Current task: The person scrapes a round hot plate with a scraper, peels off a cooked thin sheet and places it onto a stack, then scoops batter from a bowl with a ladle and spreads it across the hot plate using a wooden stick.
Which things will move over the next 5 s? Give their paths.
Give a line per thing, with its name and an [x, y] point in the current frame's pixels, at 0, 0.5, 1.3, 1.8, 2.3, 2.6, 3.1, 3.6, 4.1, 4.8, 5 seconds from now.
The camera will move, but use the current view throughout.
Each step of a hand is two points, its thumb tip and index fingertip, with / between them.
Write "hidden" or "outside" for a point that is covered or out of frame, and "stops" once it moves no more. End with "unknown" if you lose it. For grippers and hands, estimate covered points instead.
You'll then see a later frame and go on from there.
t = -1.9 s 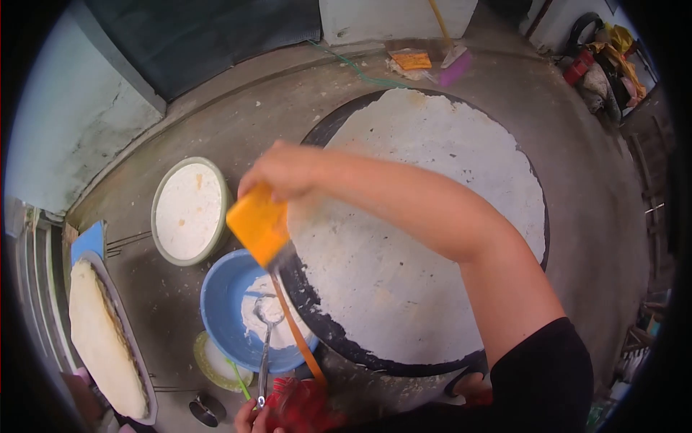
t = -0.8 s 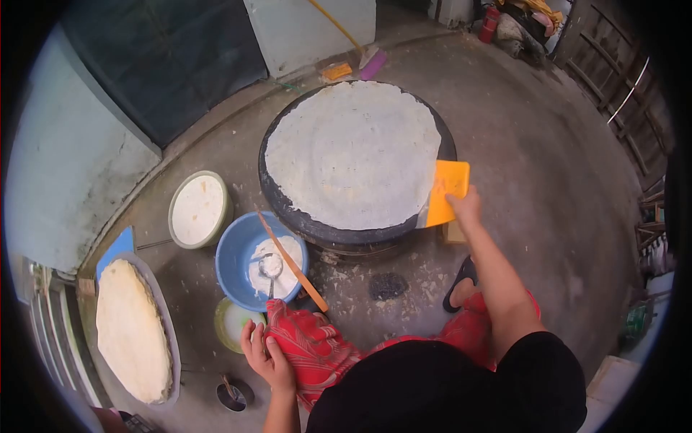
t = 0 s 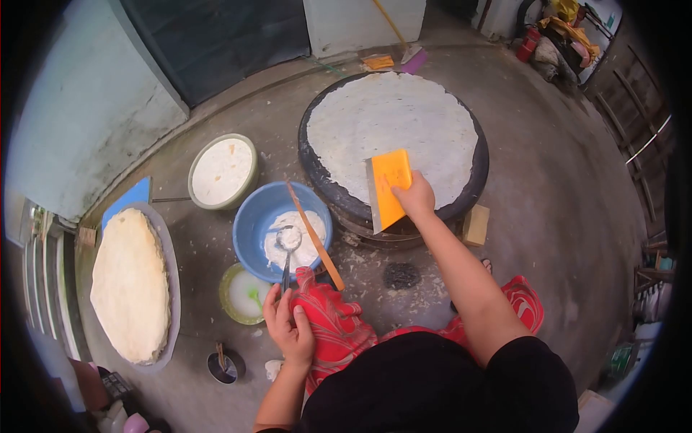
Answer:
orange scraper with metal blade: [389, 189] [403, 186] [377, 279] [414, 271] [409, 280] [414, 275] [418, 271] [420, 274] [438, 247] [291, 139] [189, 120]
thin round cooked sheet: [391, 137] [391, 137] [391, 137] [391, 137] [391, 137] [395, 139] [424, 119] [392, 154] [382, 148] [205, 201] [153, 158]
left hand: [297, 308]/[290, 292] [297, 310]/[288, 294] [248, 278]/[251, 272] [212, 285]/[210, 281] [362, 215]/[366, 198] [376, 195]/[377, 192] [411, 124]/[416, 118] [366, 230]/[371, 214] [310, 154]/[308, 153] [86, 206]/[89, 200] [64, 202]/[63, 197]
right hand: [397, 188]/[409, 179] [410, 185]/[425, 177] [402, 287]/[402, 256] [429, 275]/[430, 252] [420, 285]/[418, 265] [429, 287]/[426, 269] [434, 285]/[433, 268] [435, 288]/[435, 273] [466, 232]/[458, 223] [265, 87]/[271, 74] [146, 70]/[152, 61]

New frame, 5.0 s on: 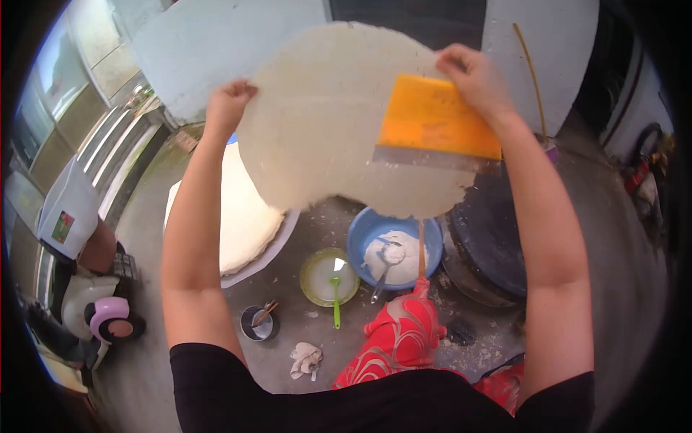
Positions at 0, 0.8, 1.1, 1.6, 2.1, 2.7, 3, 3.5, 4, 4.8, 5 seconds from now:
orange scraper with metal blade: [438, 121] [394, 245] [447, 242] [340, 212] [257, 189] stops
thin round cooked sheet: [346, 121] [229, 208] stops
long wooden stick: [422, 251] [422, 251] [422, 251] [422, 251] [419, 247] [429, 223] [465, 246] [552, 204] [477, 240] [370, 273] [359, 275]
green plastic brush: [336, 302] [336, 302] [336, 302] [336, 302] [336, 302] [336, 302] [336, 302] [336, 302] [339, 297] [333, 288] [344, 289]
left hand: [253, 93]/[251, 88] [193, 261]/[194, 255] [179, 257]/[179, 254] [329, 259]/[328, 243] [252, 199]/[256, 198] [325, 300]/[323, 293] [331, 308]/[330, 302] [329, 314]/[329, 309] [340, 307]/[340, 301] [332, 307]/[330, 310] [337, 313]/[338, 316]
right hand: [442, 67]/[444, 63] [396, 203]/[395, 180] [459, 210]/[461, 202] [366, 215]/[359, 210] [418, 270]/[420, 267] [448, 269]/[450, 256] [489, 270]/[484, 251] [537, 225]/[542, 213] [516, 283]/[517, 263] [396, 275]/[391, 272] [386, 278]/[379, 273]

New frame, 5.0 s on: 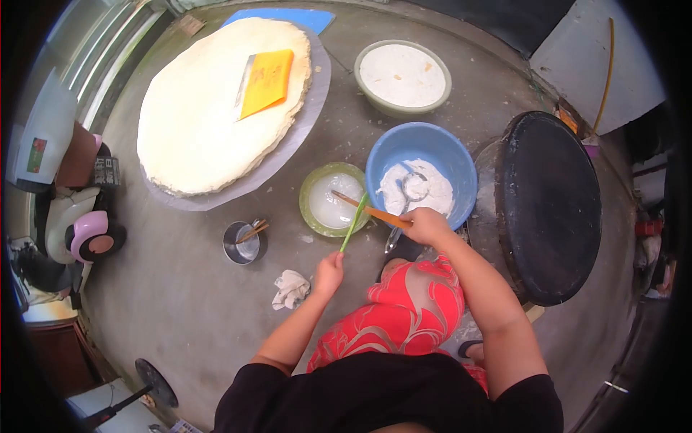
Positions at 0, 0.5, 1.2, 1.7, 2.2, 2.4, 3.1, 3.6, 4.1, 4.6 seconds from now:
long wooden stick: [377, 213] [369, 209] [383, 224] [466, 253] [479, 281] [486, 279] [487, 278] [490, 280] stops
green plastic brush: [354, 224] [345, 214] [331, 215] [374, 229] stops
metal ladle: [402, 211] [402, 211] [402, 211] [404, 213] [411, 189] [400, 170] [388, 173] [378, 185] [409, 206] [405, 209]
left hand: [339, 253]/[339, 255] [334, 242]/[335, 243] [331, 238]/[332, 240] [396, 224]/[401, 232] [404, 209]/[400, 199] [400, 192]/[394, 183] [388, 192]/[384, 182] [385, 209]/[378, 205] [406, 224]/[402, 232] [404, 225]/[399, 223]
right hand: [412, 230]/[403, 220] [414, 231]/[399, 219] [426, 236]/[416, 226] [485, 310]/[483, 298] [481, 328]/[483, 317] stops

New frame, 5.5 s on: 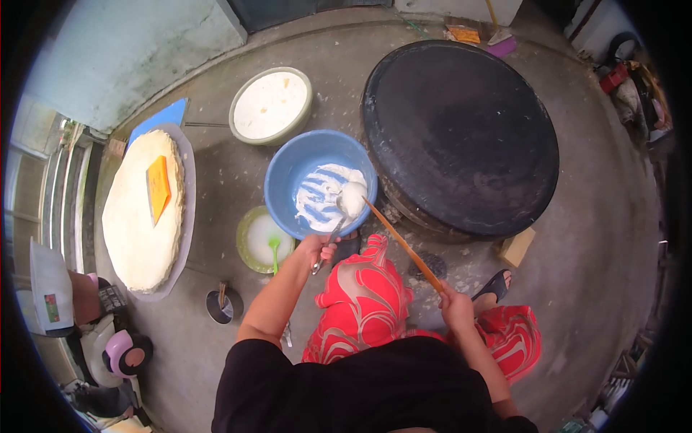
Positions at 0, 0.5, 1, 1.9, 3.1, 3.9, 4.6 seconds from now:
long wooden stick: [405, 246] [407, 249] [407, 251] [409, 234] [437, 138] [436, 106] [420, 110]
metal ladle: [337, 227] [301, 226] [325, 219] [282, 194] [382, 107] [383, 40] [314, 206]
left hand: [329, 236]/[337, 240] [288, 253]/[301, 253] [316, 233]/[328, 234] [269, 235]/[285, 232] [383, 142]/[379, 130] [370, 60]/[397, 49] [306, 225]/[318, 217]
right hand: [443, 294]/[441, 283] [444, 296]/[442, 284] [444, 297]/[443, 288] [451, 303]/[449, 297] [467, 192]/[466, 170] [468, 162]/[464, 140] [461, 154]/[459, 133]

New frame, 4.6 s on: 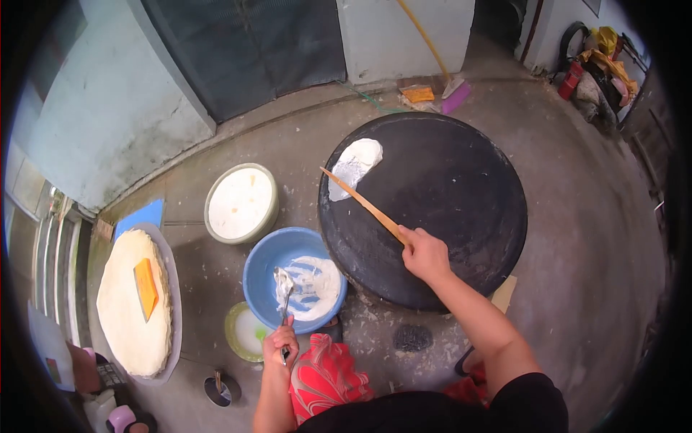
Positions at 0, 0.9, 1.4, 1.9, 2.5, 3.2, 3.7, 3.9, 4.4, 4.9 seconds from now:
long wooden stick: [368, 206] [412, 168] [401, 175] [442, 166] [458, 153] [471, 160] [512, 179] [495, 184] [482, 184] [455, 188]
metal ladle: [285, 306] [291, 306] [289, 308] [286, 310] [288, 310] [288, 311] [266, 319] [260, 319] [283, 318] [278, 321]
left hand: [281, 324]/[290, 316] [288, 325]/[295, 318] [286, 323]/[295, 318] [284, 325]/[292, 319] [284, 325]/[292, 319] [283, 327]/[291, 321] [265, 330]/[272, 325] [254, 339]/[251, 341] [280, 334]/[290, 327] [275, 337]/[287, 331]
right hand: [415, 239]/[409, 219] [428, 212]/[430, 193] [434, 220]/[434, 198] [447, 214]/[454, 191] [463, 203]/[470, 182] [474, 207]/[481, 192] [519, 221]/[518, 208] [512, 213]/[507, 202] [494, 210]/[490, 205] [477, 222]/[474, 212]

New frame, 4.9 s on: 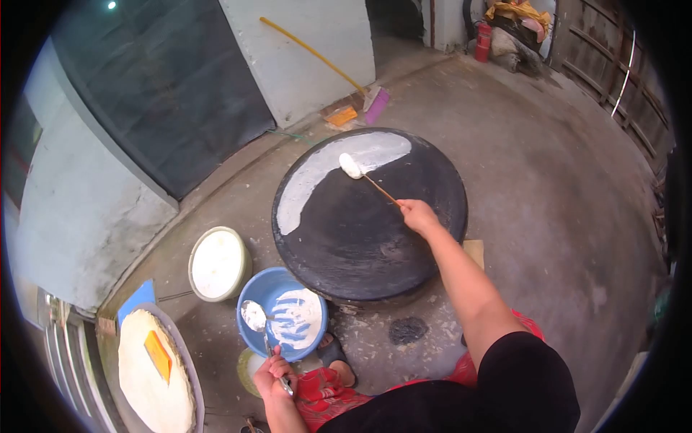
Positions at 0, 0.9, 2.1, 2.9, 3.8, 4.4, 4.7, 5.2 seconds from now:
long wooden stick: [376, 186] [354, 207] [337, 250] [286, 259] [296, 289] [347, 293] [352, 287] [387, 282]
metal ladle: [266, 342] [269, 345] [269, 349] [262, 358] [259, 358] [263, 358] stops
left hand: [269, 356]/[275, 348] [270, 358]/[279, 351] [271, 363]/[281, 356] [264, 371]/[274, 365] [261, 372]/[271, 366] [265, 370]/[277, 365] stops
right hand: [407, 206]/[402, 199] [385, 223]/[381, 215] [388, 263]/[382, 254] [321, 310]/[320, 288] [316, 337]/[316, 309] [348, 344]/[357, 316] [365, 343]/[366, 315] [406, 337]/[403, 310]

